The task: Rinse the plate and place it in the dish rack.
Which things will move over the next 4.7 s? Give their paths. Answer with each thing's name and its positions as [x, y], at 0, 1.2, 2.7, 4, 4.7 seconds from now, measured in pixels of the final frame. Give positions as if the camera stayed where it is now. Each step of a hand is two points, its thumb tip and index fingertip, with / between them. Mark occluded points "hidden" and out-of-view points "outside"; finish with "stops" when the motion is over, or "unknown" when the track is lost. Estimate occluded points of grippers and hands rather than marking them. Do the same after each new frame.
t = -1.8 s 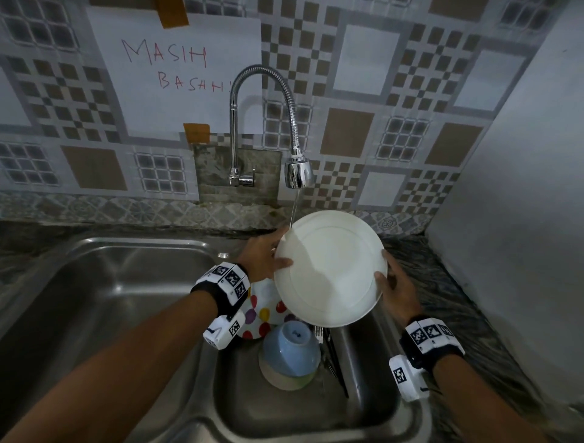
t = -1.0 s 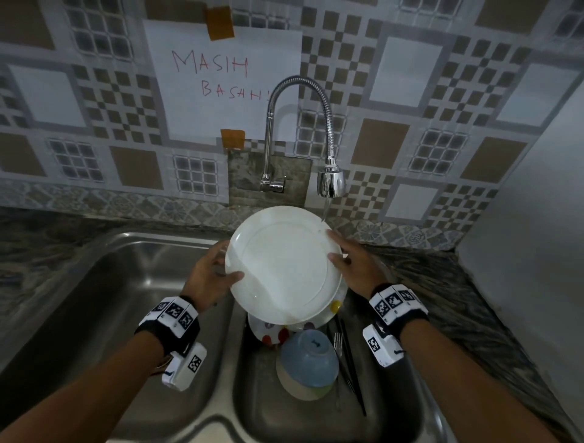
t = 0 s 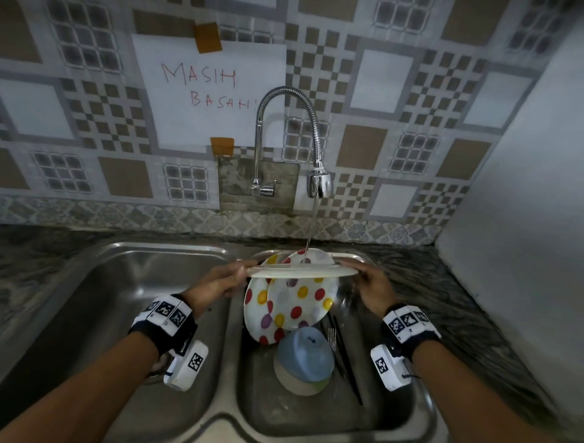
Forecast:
white polka-dot plate: [301, 271] [443, 384] outside hidden hidden
left hand: [249, 269]/[259, 264] [375, 328]/[396, 307] outside [288, 276]/[297, 266] [275, 280]/[288, 270]
right hand: [350, 272]/[341, 264] [554, 433]/[566, 402] outside [352, 283]/[350, 268] [329, 269]/[319, 261]

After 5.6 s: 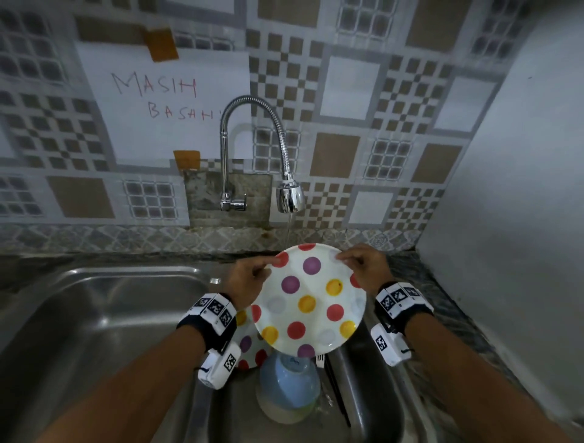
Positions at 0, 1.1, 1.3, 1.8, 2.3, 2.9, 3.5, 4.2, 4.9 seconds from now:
white polka-dot plate: [308, 300] [294, 291] [278, 298] [231, 303] [258, 300] [296, 287] [312, 284] [275, 297] [244, 296]
left hand: [268, 270]/[283, 264] [247, 265]/[253, 255] [228, 279]/[235, 268] [175, 287]/[179, 275] [202, 289]/[206, 279] [251, 287]/[249, 292] [268, 270]/[265, 246] [232, 294]/[227, 267] [194, 281]/[194, 269]
right hand: [345, 259]/[338, 259] [346, 297]/[338, 291] [332, 299]/[324, 291] [299, 303]/[281, 288] [307, 312]/[309, 300] [346, 293]/[345, 283] [361, 286]/[367, 264] [322, 283]/[321, 263] [300, 293]/[289, 267]

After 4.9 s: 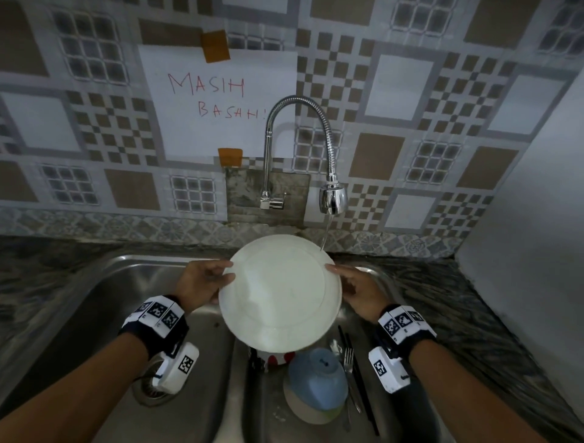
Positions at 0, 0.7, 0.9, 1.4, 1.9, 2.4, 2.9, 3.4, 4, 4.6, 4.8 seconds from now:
white polka-dot plate: [280, 293] [330, 292] [338, 303] [428, 386] hidden hidden outside outside hidden outside outside
white polka-dot plate: [273, 358] [273, 358] [273, 358] [273, 358] [273, 358] [273, 358] [273, 358] [273, 358] [273, 358] [273, 358] [298, 352]
left hand: [234, 275]/[233, 264] [282, 294]/[280, 292] [284, 290]/[290, 288] [346, 323]/[360, 289] outside outside outside outside outside [388, 352]/[388, 348] [295, 305]/[294, 292]
right hand: [335, 295]/[326, 268] [379, 285]/[380, 301] [388, 300]/[382, 302] [498, 386]/[509, 354] unknown

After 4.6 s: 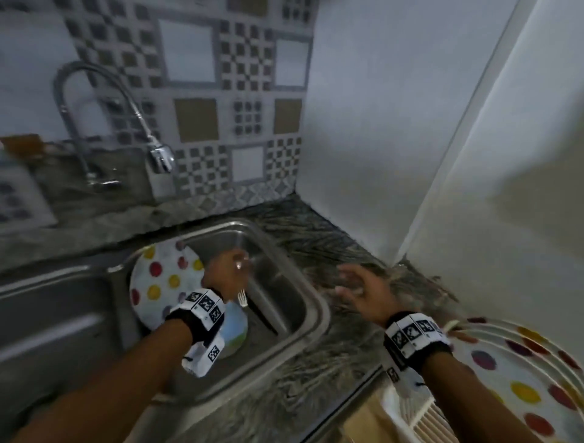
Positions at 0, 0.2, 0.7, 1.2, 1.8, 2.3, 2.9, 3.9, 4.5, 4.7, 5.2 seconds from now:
white polka-dot plate: [165, 282] [174, 286] [171, 291] [173, 290] [196, 277] [233, 263] [197, 278] [187, 259] [207, 252] [220, 252] [205, 264]
left hand: [248, 262]/[249, 262] [164, 266]/[161, 257] [138, 289]/[139, 277] [139, 266]/[148, 256] [145, 245]/[155, 237] [185, 242]/[190, 232] [129, 271]/[141, 256] [112, 253]/[127, 262] [153, 253]/[156, 242] [171, 245]/[171, 232] [160, 270]/[148, 254]
right hand: [336, 291]/[335, 273] [274, 278]/[269, 260] [210, 252]/[199, 240] [200, 244]/[185, 237] [225, 238]/[224, 237] [262, 232]/[256, 228] [226, 236]/[218, 233] [226, 242]/[222, 239] [243, 233]/[244, 214] [254, 235]/[255, 217] [235, 235]/[228, 221]

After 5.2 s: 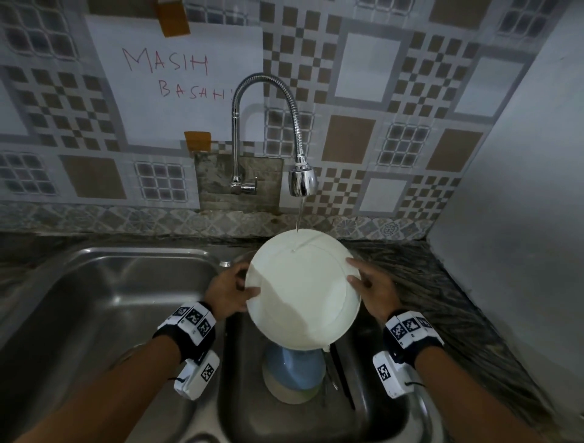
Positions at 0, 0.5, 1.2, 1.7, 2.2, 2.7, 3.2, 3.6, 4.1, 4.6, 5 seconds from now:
white polka-dot plate: [303, 290] [245, 280] [273, 287] [287, 283] [329, 299] outside outside outside outside outside outside
left hand: [263, 292]/[258, 269] [196, 285]/[189, 260] [215, 277]/[226, 283] [237, 275]/[239, 279] [272, 275]/[281, 253] [519, 406]/[560, 394] outside outside outside outside outside
right hand: [348, 279]/[346, 261] [295, 265]/[290, 246] [325, 284]/[319, 271] [340, 280]/[336, 266] [395, 309]/[398, 281] outside unknown

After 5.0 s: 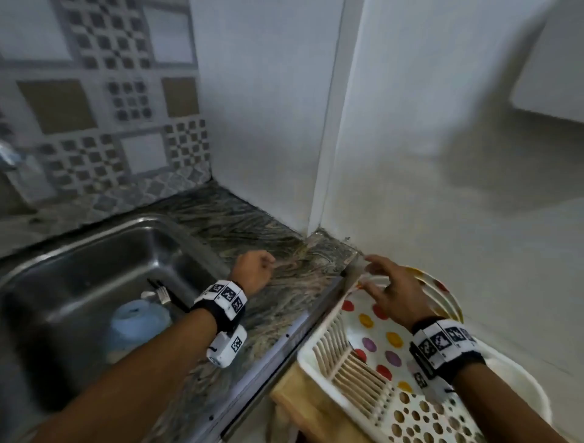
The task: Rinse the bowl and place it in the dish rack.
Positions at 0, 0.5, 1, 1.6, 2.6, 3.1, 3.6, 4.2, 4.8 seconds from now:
light blue bowl: [139, 324] [139, 324] [145, 332] [131, 314] [106, 306] [88, 288] [84, 278] [87, 280] [96, 265]
left hand: [268, 265]/[274, 263] [131, 302]/[123, 295] [126, 310]/[115, 316] [108, 298]/[98, 299] [74, 304]/[87, 302] [49, 274]/[63, 287] [74, 264]/[58, 264] [65, 264]/[61, 257] [55, 275]/[53, 249]
right hand: [361, 282]/[363, 258] [168, 268]/[170, 256] [142, 300]/[148, 299] [123, 287]/[129, 279] [93, 278]/[92, 272] [79, 278]/[71, 264] [81, 281]/[86, 263] [87, 287]/[70, 275] [106, 263]/[100, 249]

